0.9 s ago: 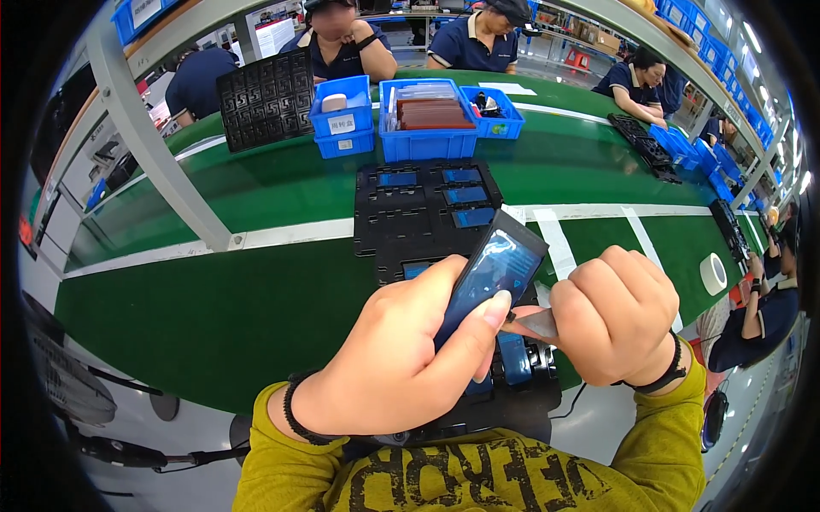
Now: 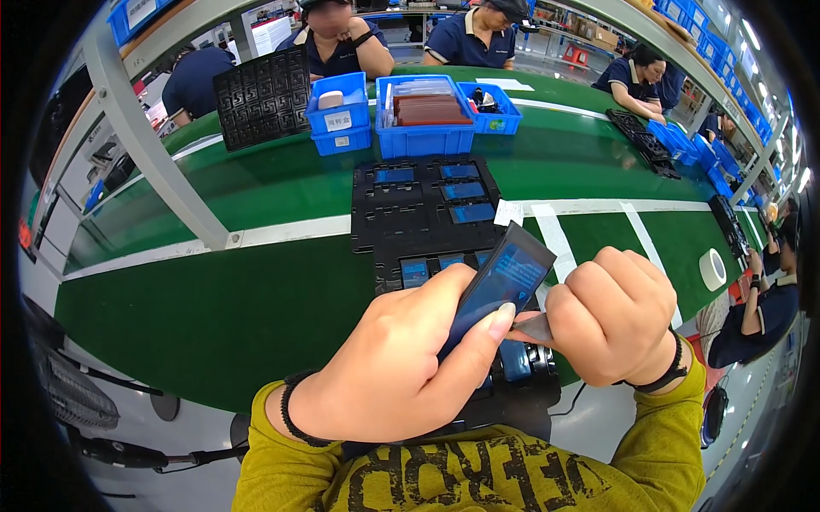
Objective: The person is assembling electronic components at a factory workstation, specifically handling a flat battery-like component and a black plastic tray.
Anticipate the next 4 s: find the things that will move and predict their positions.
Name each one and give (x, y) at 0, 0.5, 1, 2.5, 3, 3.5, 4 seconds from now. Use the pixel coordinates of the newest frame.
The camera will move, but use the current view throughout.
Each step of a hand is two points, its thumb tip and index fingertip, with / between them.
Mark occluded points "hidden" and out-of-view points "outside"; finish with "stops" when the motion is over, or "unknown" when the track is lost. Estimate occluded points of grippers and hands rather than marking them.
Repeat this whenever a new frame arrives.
left hand: (501, 323)/(485, 317) (505, 325)/(491, 309) (511, 335)/(492, 317) (505, 333)/(490, 317) (507, 329)/(491, 313) (503, 318)/(496, 309) (507, 308)/(509, 306)
right hand: (535, 305)/(568, 298) (527, 357)/(575, 326) (529, 340)/(577, 326) unknown

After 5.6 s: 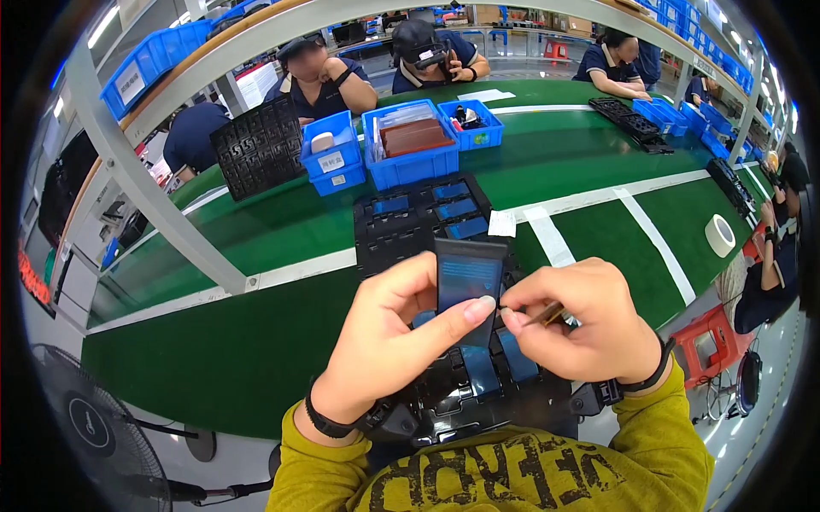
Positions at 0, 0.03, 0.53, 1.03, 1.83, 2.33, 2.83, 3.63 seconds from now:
flat battery with blue film: (468, 291) (465, 293) (454, 305) (457, 309) (454, 308) (454, 311) (458, 304) (480, 299)
metal tweezers with yellow grip: (547, 314) (546, 310) (543, 294) (544, 294) (541, 297) (552, 292) (603, 272) (554, 307)
left hand: (487, 305)/(483, 273) (487, 303)/(481, 271) (481, 315)/(481, 285) (485, 313)/(481, 286) (477, 311)/(466, 281) (480, 306)/(471, 278) (476, 300)/(474, 269) (490, 288)/(489, 280)
right hand: (517, 328)/(517, 312) (516, 327)/(516, 311) (509, 316)/(506, 312) (508, 317)/(511, 309) (507, 311)/(507, 312) (513, 308)/(510, 309) (575, 286)/(567, 285) (528, 332)/(531, 328)

